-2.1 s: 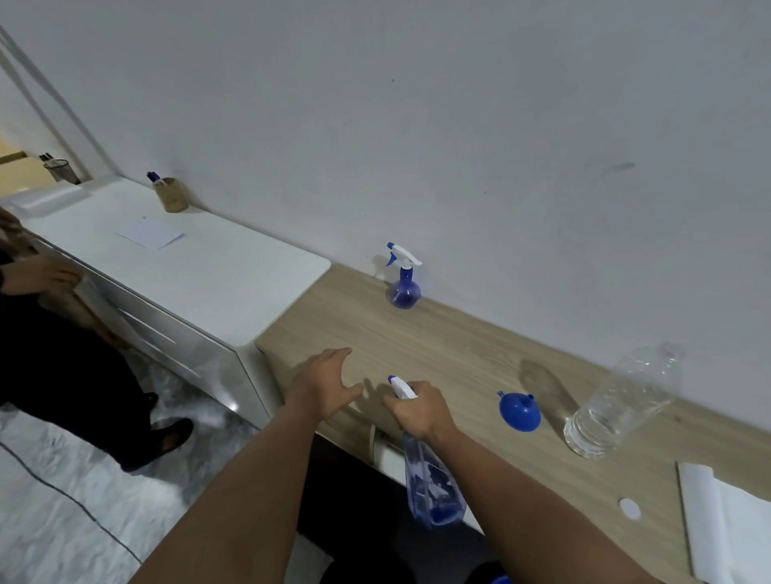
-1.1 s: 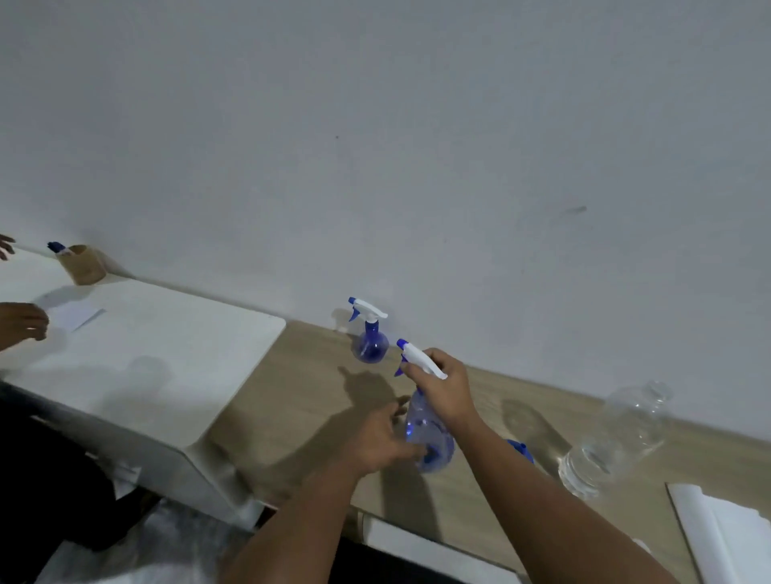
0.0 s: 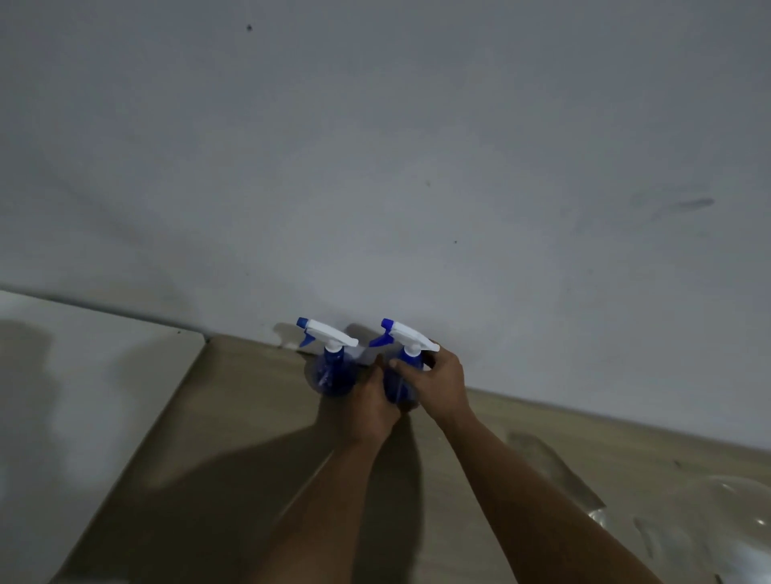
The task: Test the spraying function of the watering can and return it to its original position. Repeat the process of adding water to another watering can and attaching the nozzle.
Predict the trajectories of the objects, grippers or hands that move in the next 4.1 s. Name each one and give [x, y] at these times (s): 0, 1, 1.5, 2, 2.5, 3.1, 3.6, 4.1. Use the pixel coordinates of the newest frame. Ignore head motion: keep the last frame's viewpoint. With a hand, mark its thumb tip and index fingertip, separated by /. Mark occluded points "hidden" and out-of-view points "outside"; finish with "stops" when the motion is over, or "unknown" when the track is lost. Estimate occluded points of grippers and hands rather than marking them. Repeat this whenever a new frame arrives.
round blue spray bottle: [334, 374] [325, 382] [421, 496] outside outside outside outside outside
white and blue spray nozzle with tube: [329, 335] [320, 342] [436, 476] outside outside outside outside outside
left hand: [399, 393]/[387, 365] [321, 382]/[322, 375] [423, 510]/[431, 502] outside outside outside outside outside
right hand: [391, 365]/[407, 341] [322, 361]/[330, 357] [419, 494]/[432, 466] outside outside outside outside outside

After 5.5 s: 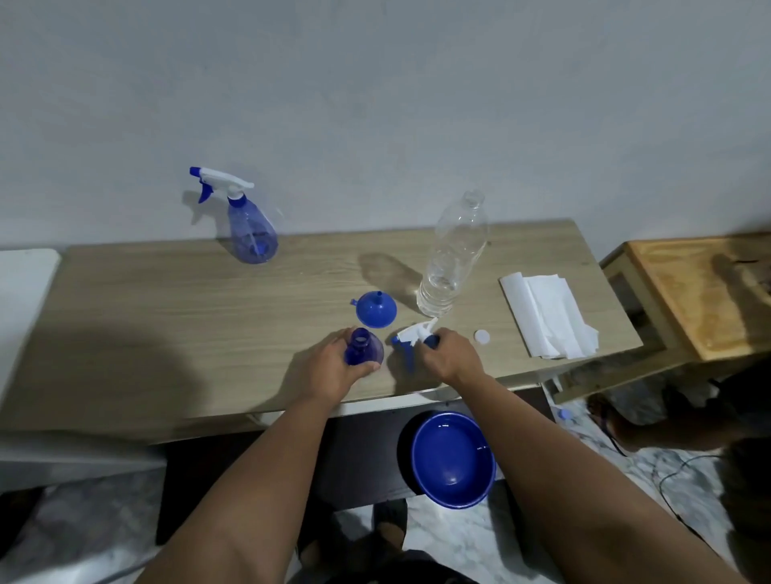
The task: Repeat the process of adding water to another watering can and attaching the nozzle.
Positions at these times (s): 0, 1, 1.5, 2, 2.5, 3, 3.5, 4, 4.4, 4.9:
round blue spray bottle: [364, 349] [362, 349] [363, 350] [364, 347] [357, 356] [361, 359] [365, 356] [368, 357] [373, 358] [369, 366]
small blue funnel: [376, 308] [373, 308] [364, 309] [366, 271] [361, 321] stops
clear plastic water bottle: [453, 254] [453, 254] [453, 254] [453, 254] [453, 254] [453, 254] [453, 254] [453, 254] [455, 257] [499, 237]
left hand: [380, 367]/[365, 340] [373, 364]/[359, 338] [378, 364]/[354, 333] [377, 363]/[363, 343] [376, 362]/[365, 353] [376, 359]/[363, 349] [380, 371]/[360, 354] [382, 371]/[330, 300] [391, 367]/[343, 295] [383, 358]/[339, 297]
right hand: [421, 343]/[428, 350] [385, 310]/[389, 290] [370, 325]/[374, 295] [349, 278]/[372, 254] [356, 354]/[380, 318] [348, 354]/[372, 297] [400, 320]/[407, 300] [439, 273]/[491, 231] [434, 253]/[464, 238] [484, 212]/[514, 199]

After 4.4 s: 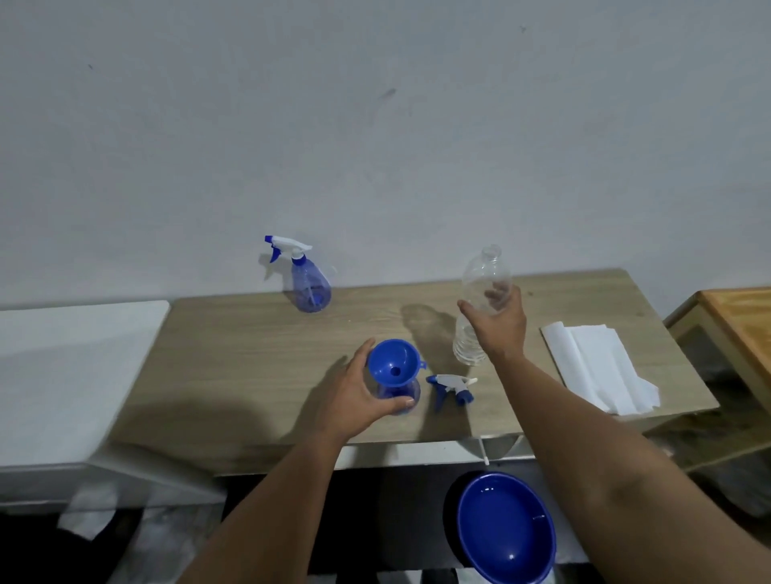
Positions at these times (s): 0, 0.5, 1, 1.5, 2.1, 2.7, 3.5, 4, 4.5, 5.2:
clear plastic water bottle: [482, 305] [514, 286] [468, 334] [490, 408] [498, 423] [500, 421] [504, 422] [506, 422] [507, 325] [471, 306]
left hand: [414, 404]/[375, 338] [408, 396]/[372, 339] [408, 402]/[377, 343] [412, 400]/[382, 342] [410, 394]/[391, 351] [409, 393]/[389, 352] [410, 391]/[384, 345] stops
right hand: [460, 302]/[491, 287] [497, 263]/[527, 251] [440, 308]/[456, 277] [436, 387]/[445, 359] [434, 402]/[448, 379] [439, 406]/[448, 386] [446, 408]/[456, 392] [450, 404]/[453, 379] [481, 308]/[506, 278] [448, 308]/[486, 272]

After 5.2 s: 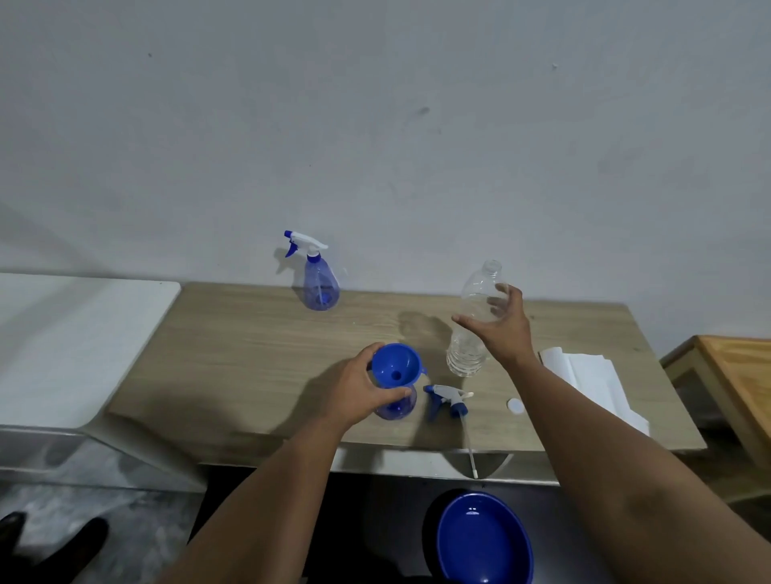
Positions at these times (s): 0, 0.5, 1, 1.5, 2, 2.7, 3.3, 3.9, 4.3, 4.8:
white and blue spray nozzle with tube: [447, 396] [447, 396] [447, 396] [447, 396] [447, 396] [439, 391] [431, 386] [393, 310] [391, 374] [383, 376]
small blue funnel: [395, 366] [395, 366] [398, 367] [388, 365] [423, 344] [415, 357] stops
left hand: [410, 395]/[387, 350] [405, 406]/[390, 351] [404, 402]/[384, 353] [407, 396]/[392, 388] [394, 397]/[394, 387] [392, 403]/[393, 391] [388, 417]/[390, 395] [390, 415]/[392, 399] [393, 412]/[386, 402] [377, 405]/[383, 402]
right hand: [454, 319]/[494, 289] [454, 382]/[470, 388] [385, 367]/[412, 334] [387, 392]/[401, 362] [415, 355]/[429, 336] [432, 376]/[437, 364] [440, 398]/[451, 411] [393, 330]/[397, 319] [394, 396]/[391, 381] [386, 398]/[384, 376]

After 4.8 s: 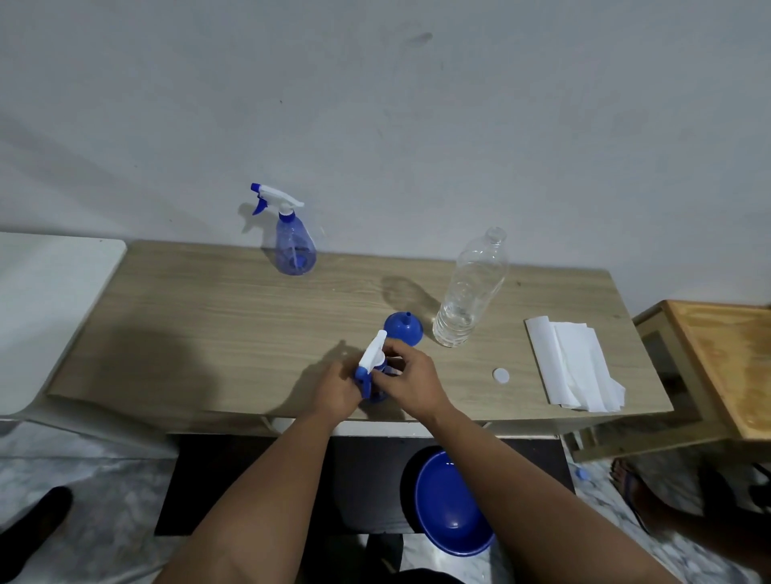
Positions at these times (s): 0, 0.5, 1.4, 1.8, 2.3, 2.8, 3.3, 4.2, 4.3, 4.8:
round blue spray bottle: [376, 388] [375, 387] [376, 388] [375, 388] [377, 389] [374, 389] [356, 378] [361, 440] [360, 439] [335, 426]
white and blue spray nozzle with tube: [372, 354] [373, 353] [374, 355] [373, 355] [375, 357] [372, 351] [339, 305] [302, 381] [298, 380] [273, 362]
left hand: [363, 381]/[369, 377] [361, 392]/[357, 391] [367, 389]/[368, 376] [364, 386]/[367, 376] [363, 390]/[363, 383] [375, 399]/[368, 386] [310, 397]/[279, 368] [250, 394]/[209, 372] [247, 393]/[207, 371] [238, 384]/[211, 370]
right hand: [374, 375]/[371, 352] [379, 373]/[379, 356] [370, 372]/[387, 359] [369, 374]/[383, 354] [378, 375]/[382, 361] [368, 372]/[376, 357] [331, 327]/[316, 308] [295, 398]/[303, 399] [295, 398]/[307, 398] [264, 372]/[280, 369]

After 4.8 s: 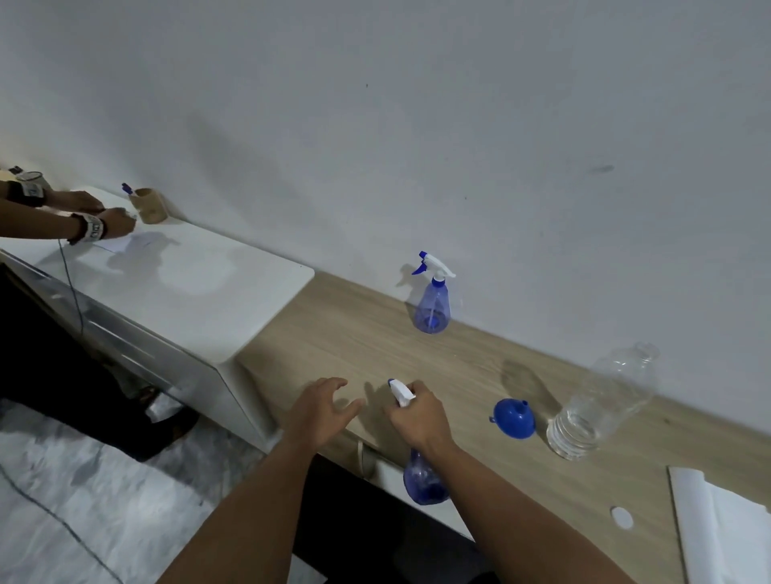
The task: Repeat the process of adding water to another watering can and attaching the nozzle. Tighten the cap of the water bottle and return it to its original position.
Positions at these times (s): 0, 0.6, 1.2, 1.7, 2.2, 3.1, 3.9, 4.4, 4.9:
round blue spray bottle: [426, 478] [385, 329] [384, 301] [390, 303] stops
white and blue spray nozzle with tube: [401, 391] [372, 273] [379, 261] [386, 263] stops
small white bottle cap: [622, 517] [622, 517] [622, 517] [622, 517] [622, 517] hidden [669, 335] [649, 348] [650, 353]
left hand: [363, 402]/[346, 383] [388, 350]/[385, 321] [381, 302]/[379, 280] [381, 298]/[381, 293] [402, 353]/[398, 338] [617, 433]/[591, 382] [619, 428]/[594, 384] stops
right hand: [387, 399]/[399, 404] [366, 290]/[372, 284] [379, 285]/[384, 281] [385, 288]/[395, 280] [428, 357]/[436, 354] [617, 511]/[618, 504] [661, 339]/[665, 330] [635, 352]/[642, 341] [630, 356]/[653, 356]

